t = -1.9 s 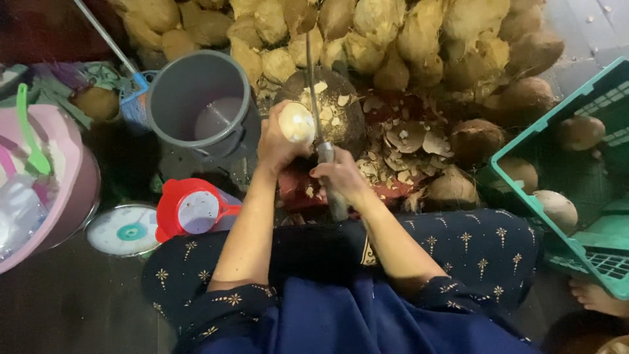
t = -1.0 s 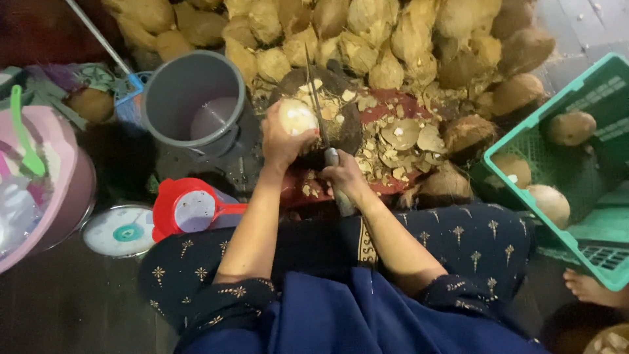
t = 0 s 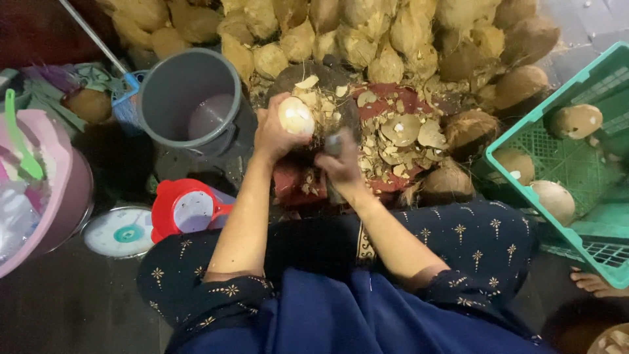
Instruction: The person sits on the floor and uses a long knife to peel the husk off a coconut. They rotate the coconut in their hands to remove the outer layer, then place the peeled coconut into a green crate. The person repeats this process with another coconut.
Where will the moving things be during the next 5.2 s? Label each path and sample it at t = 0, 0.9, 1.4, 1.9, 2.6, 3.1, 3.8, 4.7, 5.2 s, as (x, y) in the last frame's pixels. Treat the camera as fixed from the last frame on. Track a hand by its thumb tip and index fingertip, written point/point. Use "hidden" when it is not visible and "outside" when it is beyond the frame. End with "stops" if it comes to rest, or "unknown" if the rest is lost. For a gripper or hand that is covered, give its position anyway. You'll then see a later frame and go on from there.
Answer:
long curved knife: (332, 128) (317, 137) (323, 133) (322, 137) (344, 106) (331, 115) (342, 108) (321, 127) (323, 127)
left hand: (314, 143)/(288, 97) (306, 139)/(279, 92) (313, 141)/(286, 101) (316, 141)/(287, 104) (316, 145)/(285, 105) (313, 133)/(297, 98) (306, 132)/(299, 105) (303, 123)/(290, 93) (302, 121)/(289, 91)
right hand: (318, 154)/(327, 143) (314, 172)/(317, 171) (314, 174)/(318, 161) (318, 178)/(320, 173) (331, 156)/(336, 147) (321, 166)/(331, 155) (336, 155)/(337, 156) (312, 169)/(315, 158) (316, 167)/(319, 159)

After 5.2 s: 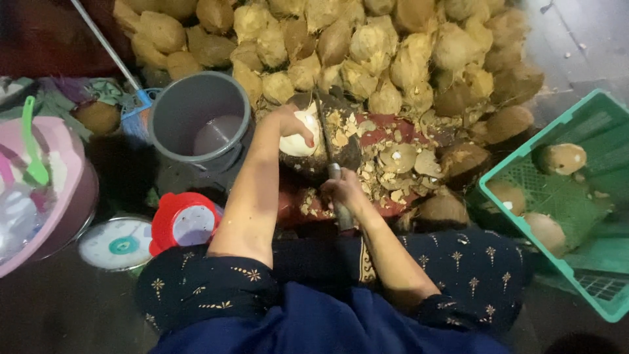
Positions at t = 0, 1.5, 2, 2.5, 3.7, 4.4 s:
long curved knife: (329, 152) (330, 155) (332, 155) (308, 144) (369, 141) (305, 180)
pale peeled coconut: (299, 133) (299, 137) (297, 142) (295, 148) (296, 142) (306, 149)
left hand: (310, 146)/(298, 117) (307, 148)/(298, 122) (309, 154)/(298, 124) (310, 151)/(305, 138) (260, 131)/(289, 121) (292, 129)/(307, 129)
right hand: (321, 190)/(324, 183) (320, 186)/(327, 182) (326, 188)/(328, 186) (301, 199)/(311, 186) (355, 172)/(364, 131) (302, 196)/(332, 138)

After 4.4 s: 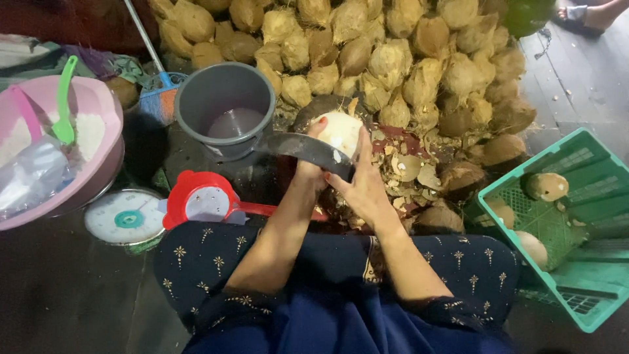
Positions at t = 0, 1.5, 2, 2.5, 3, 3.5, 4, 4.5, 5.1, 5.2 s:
long curved knife: (334, 162) (381, 151) (355, 158) (357, 149) (376, 166) (370, 147) (373, 164) (381, 163) (358, 149) (364, 151)
pale peeled coconut: (335, 137) (347, 142) (347, 134) (341, 135) (341, 136) (341, 140) (348, 140) (348, 145) (341, 140) (338, 143)
left hand: (323, 118)/(334, 122) (329, 130)/(339, 110) (340, 138)/(327, 108) (327, 138)/(312, 109) (328, 134)/(323, 105) (349, 157)/(339, 114) (364, 159)/(335, 108) (331, 126)/(349, 133) (323, 133)/(331, 142) (324, 128)/(341, 126)
right hand: (330, 177)/(364, 127) (374, 145)/(371, 120) (338, 169)/(377, 130) (343, 166)/(369, 132) (371, 148)/(367, 126) (362, 156)/(368, 132) (373, 151)/(358, 162) (375, 146)/(368, 140) (346, 157)/(367, 130) (359, 146)/(362, 134)

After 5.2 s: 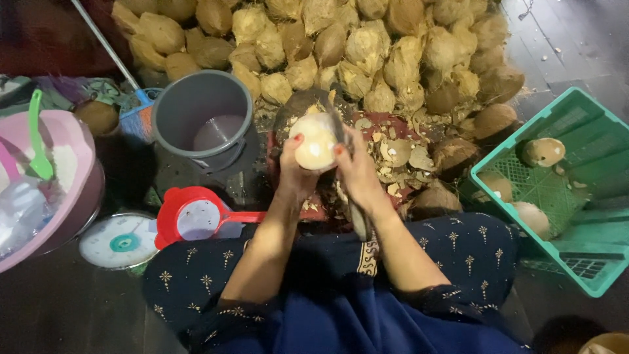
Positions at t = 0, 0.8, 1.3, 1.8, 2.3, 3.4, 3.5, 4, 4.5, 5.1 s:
long curved knife: (341, 148) (356, 162) (349, 166) (335, 146) (335, 132) stops
pale peeled coconut: (316, 142) (315, 138) (281, 130) (272, 128) (370, 149) (497, 176) stops
left hand: (298, 129)/(317, 124) (330, 162)/(299, 103) (307, 142)/(253, 102) (243, 123)/(266, 111) (362, 163)/(351, 129) (271, 124)/(263, 112) (273, 125)/(266, 113) (269, 125)/(260, 113) (270, 126)/(260, 112) (232, 115)/(269, 90)
right hand: (336, 143)/(339, 129) (364, 136)/(342, 130) (339, 173)/(368, 151) (320, 153)/(337, 140) (414, 138)/(396, 135) (455, 174)/(487, 168) (452, 179)/(477, 170) (453, 179)/(478, 170) (439, 165)/(455, 145) (342, 149)/(351, 137)

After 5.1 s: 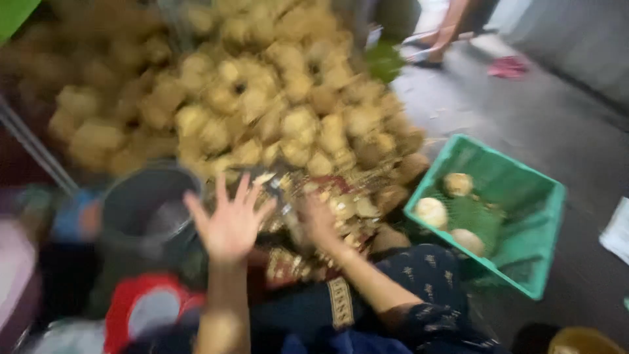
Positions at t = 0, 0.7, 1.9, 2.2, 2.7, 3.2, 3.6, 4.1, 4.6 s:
long curved knife: (287, 202) (278, 186) (272, 207) (272, 207) (272, 207) (288, 226) (287, 210) (294, 201) (308, 170)
fibrous yellow husked coconut: (300, 126) (300, 126) (297, 120) (302, 124) (283, 147) (249, 183) (200, 188) (243, 194) (245, 203)
left hand: (186, 199)/(219, 173) (228, 208)/(218, 202) (247, 201)/(214, 200) (242, 199)/(209, 198) (258, 199)/(201, 175) (270, 212)/(217, 176) (178, 200)/(187, 183) (231, 183)/(226, 184) (250, 192)/(228, 182)
right hand: (294, 213)/(300, 200) (295, 234)/(290, 221) (282, 127)/(291, 109) (315, 112)/(311, 112) (296, 142)/(266, 162) (289, 235)/(292, 214) (291, 248)/(286, 229) (294, 237)/(297, 228) (299, 225)/(306, 202)

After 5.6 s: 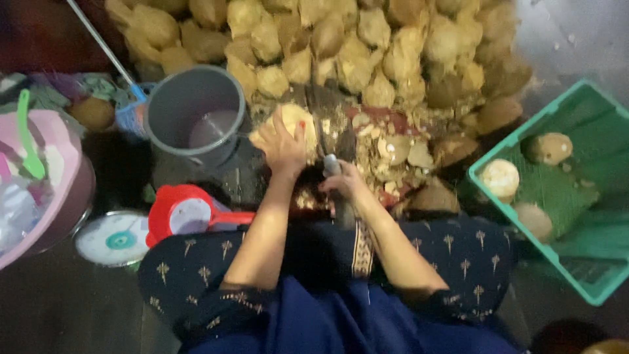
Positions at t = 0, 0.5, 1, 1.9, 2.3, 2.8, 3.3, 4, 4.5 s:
long curved knife: (325, 143) (325, 145) (328, 146) (340, 142) (429, 116) (455, 108) (343, 141) (343, 147) (350, 146)
fibrous yellow husked coconut: (288, 134) (288, 129) (290, 127) (314, 125) (322, 134) (315, 129) (310, 118) (308, 125) (311, 127)
left hand: (303, 122)/(276, 106) (298, 123)/(272, 108) (309, 136)/(281, 102) (329, 147)/(319, 105) (323, 155)/(321, 119) (326, 131)/(299, 101) (338, 131)/(306, 90) (330, 137)/(295, 87) (322, 148)/(305, 102)
right hand: (323, 183)/(323, 167) (324, 179)/(323, 176) (333, 183)/(329, 174) (338, 183)/(338, 174) (364, 151)/(383, 142) (375, 160)/(388, 147) (335, 180)/(339, 177) (329, 181)/(337, 177) (335, 168)/(350, 164)

